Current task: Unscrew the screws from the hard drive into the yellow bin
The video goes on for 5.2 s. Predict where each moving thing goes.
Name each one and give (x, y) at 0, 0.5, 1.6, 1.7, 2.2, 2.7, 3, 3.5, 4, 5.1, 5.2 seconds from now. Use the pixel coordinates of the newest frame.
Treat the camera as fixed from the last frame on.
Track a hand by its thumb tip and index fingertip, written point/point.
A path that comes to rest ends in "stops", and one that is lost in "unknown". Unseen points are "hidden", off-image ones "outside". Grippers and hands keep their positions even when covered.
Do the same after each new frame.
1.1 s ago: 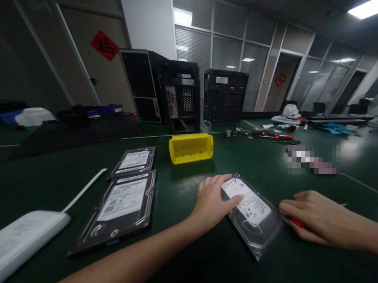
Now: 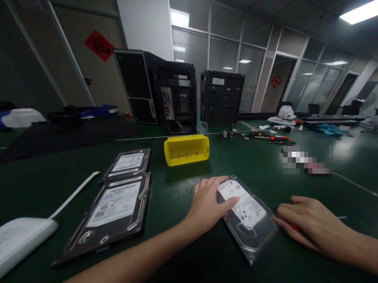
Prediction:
orange and black screwdriver: (297, 228) (334, 200) (364, 234) (362, 228) (322, 191) (332, 207) (314, 190) (322, 197) (312, 192) (318, 192) (320, 196)
right hand: (281, 223)/(285, 230) (288, 229)/(287, 231) (283, 228)/(284, 231) (285, 227)/(285, 230) (291, 227)/(290, 232) (282, 232)/(285, 235) (288, 230)/(286, 231) (281, 230)/(288, 233) (282, 230)/(289, 235) (284, 237)/(285, 228) (281, 236)/(285, 229)

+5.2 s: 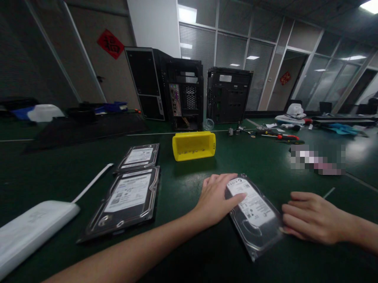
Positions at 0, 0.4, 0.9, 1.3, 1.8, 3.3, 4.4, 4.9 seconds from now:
orange and black screwdriver: (328, 193) (331, 200) (321, 195) (319, 193) (337, 202) (333, 200) hidden (246, 170)
left hand: (244, 196)/(241, 177) (244, 196)/(241, 177) (244, 196)/(241, 177) (245, 196)/(240, 177) (244, 197)/(240, 177) (245, 196)/(241, 177) (246, 199)/(240, 180) (238, 188)/(238, 178)
right hand: (286, 231)/(290, 225) (287, 228)/(290, 228) (289, 227)/(292, 229) (292, 230)/(291, 229) (287, 226)/(293, 231) (288, 225)/(296, 231) (207, 148)/(213, 147) (263, 123)/(241, 140)

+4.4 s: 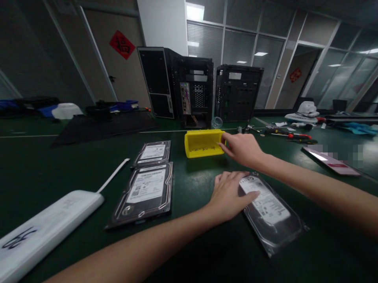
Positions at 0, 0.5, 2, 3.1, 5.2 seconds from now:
orange and black screwdriver: hidden (267, 164) (258, 161) (273, 155) (305, 221)
left hand: (259, 194)/(252, 176) (251, 184)/(250, 174) (249, 184)/(250, 177) (249, 183)/(252, 176) (244, 183)/(248, 174)
right hand: (220, 144)/(224, 143) (288, 117)/(261, 135) (277, 121)/(248, 141) (256, 167)/(256, 170) (299, 239)/(276, 189)

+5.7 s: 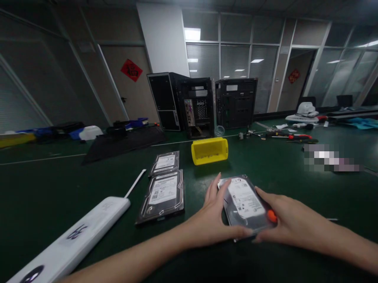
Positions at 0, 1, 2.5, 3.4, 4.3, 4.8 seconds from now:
orange and black screwdriver: (273, 216) (297, 184) (271, 167) (263, 210) (270, 199) (269, 199)
hard drive with white label: (246, 204) (269, 176) (276, 149) stops
hard drive with white label: (162, 195) (162, 195) (166, 191) (219, 206) (236, 194) (235, 194)
left hand: (250, 241)/(229, 181) (282, 200)/(270, 167) (187, 206)/(183, 179) (227, 248)/(230, 194) (250, 229)/(242, 178) (249, 228)/(242, 180)
right hand: (259, 241)/(251, 189) (286, 190)/(280, 171) (263, 170)/(265, 165) (268, 240)/(234, 195) (265, 219)/(244, 185) (264, 219)/(243, 186)

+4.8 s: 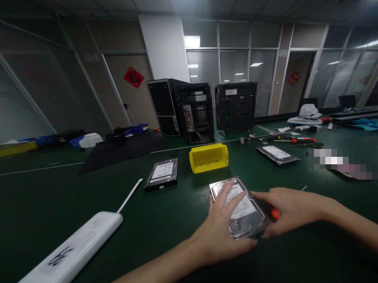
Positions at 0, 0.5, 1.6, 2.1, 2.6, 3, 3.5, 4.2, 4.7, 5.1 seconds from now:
left hand: (254, 250)/(245, 192) (209, 172)/(211, 168) (214, 177)/(219, 172) (216, 168)/(218, 167) (215, 168)/(216, 168) (214, 168)/(216, 168) (215, 167)/(218, 166) (207, 180)/(210, 170) (208, 186)/(211, 173) (207, 186)/(212, 176)

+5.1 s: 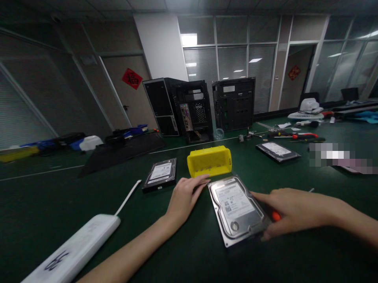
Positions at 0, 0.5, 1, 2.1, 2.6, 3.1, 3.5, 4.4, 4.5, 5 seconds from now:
orange and black screwdriver: (277, 216) (277, 215) (277, 216) (277, 216) (277, 217) (252, 139) (206, 147) (203, 155) stops
right hand: (271, 239)/(247, 195) (271, 239)/(248, 197) (272, 242)/(247, 196) (272, 241)/(248, 197) (272, 242)/(247, 195) (242, 112)/(245, 125) (193, 118)/(201, 128) (192, 132)/(194, 139) (192, 132)/(194, 139) (189, 135)/(195, 142)

